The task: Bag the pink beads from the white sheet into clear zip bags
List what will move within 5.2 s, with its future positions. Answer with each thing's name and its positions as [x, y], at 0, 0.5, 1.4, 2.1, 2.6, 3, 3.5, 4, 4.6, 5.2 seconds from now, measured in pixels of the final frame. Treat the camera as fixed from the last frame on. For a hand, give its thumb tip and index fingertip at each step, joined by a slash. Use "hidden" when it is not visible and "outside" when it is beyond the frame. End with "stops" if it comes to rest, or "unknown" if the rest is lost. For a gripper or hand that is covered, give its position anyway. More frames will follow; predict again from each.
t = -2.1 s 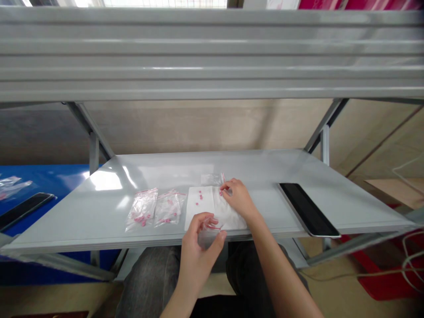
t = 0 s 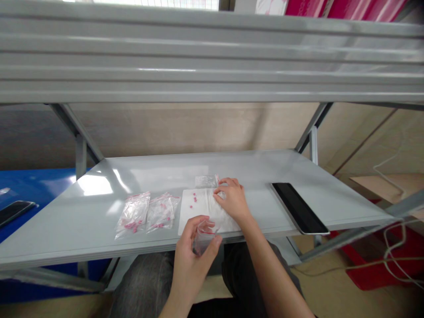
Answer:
clear zip bag with pink beads: [205, 239] [206, 237] [212, 238] [214, 247] [213, 248] [209, 247] [181, 240] [158, 212] stops
left hand: [215, 234]/[208, 220] [217, 234]/[210, 221] [204, 232]/[205, 238] [208, 242]/[212, 249] [208, 243]/[211, 251] [201, 240]/[203, 251] [169, 223]/[169, 231] [149, 194]/[147, 183] [207, 182]/[204, 180] [192, 189]/[195, 181]
right hand: [216, 194]/[214, 196] [215, 218]/[213, 215] [218, 227]/[225, 221] [220, 240]/[217, 242] [221, 236]/[218, 238] [220, 231]/[220, 233] [195, 215]/[197, 221] [185, 187]/[179, 185] [218, 192]/[208, 185] [217, 182]/[215, 188]

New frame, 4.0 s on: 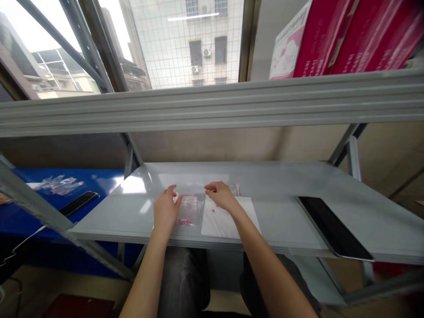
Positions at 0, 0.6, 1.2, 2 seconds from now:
empty clear zip bag: [232, 189] [231, 190] [232, 192] [232, 221]
left hand: [179, 195]/[178, 186] [228, 189]/[226, 188] [216, 194]/[219, 188] [230, 217]/[221, 233]
right hand: [209, 192]/[203, 190] [239, 200]/[230, 193] [239, 189]/[237, 195] [222, 231]/[228, 231]

